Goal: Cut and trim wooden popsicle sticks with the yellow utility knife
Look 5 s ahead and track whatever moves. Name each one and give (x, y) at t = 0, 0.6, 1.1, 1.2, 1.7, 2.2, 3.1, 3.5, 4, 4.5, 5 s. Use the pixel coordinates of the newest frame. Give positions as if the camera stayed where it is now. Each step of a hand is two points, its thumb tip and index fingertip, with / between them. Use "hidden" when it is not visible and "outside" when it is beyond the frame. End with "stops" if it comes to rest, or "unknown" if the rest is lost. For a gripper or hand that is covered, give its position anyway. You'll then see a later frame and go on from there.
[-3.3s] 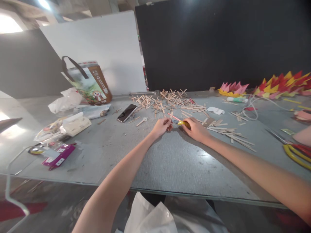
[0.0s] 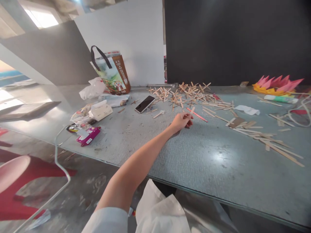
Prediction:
yellow utility knife: hidden hidden (263, 69) (215, 82) (186, 113) (189, 112) stops
wooden popsicle stick: (191, 113) (190, 112) (190, 111) (189, 111) (182, 107) stops
left hand: (192, 115)/(192, 120) (193, 116)/(192, 120) (194, 115)/(190, 119) (195, 116)/(189, 118) (185, 116)/(181, 102) (187, 110)/(186, 106) (186, 110)/(186, 106) stops

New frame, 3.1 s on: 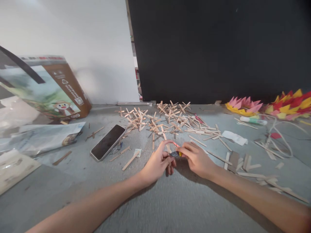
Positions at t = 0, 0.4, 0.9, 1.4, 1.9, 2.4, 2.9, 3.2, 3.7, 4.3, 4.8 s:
left hand: (175, 156)/(173, 145) (176, 156)/(173, 144) (175, 156)/(173, 144) (175, 157)/(174, 144) (175, 158)/(174, 144) (174, 158)/(174, 145) (170, 163)/(175, 147) (172, 162)/(175, 146) (172, 162)/(174, 146) (172, 160)/(174, 144) (172, 159)/(174, 145)

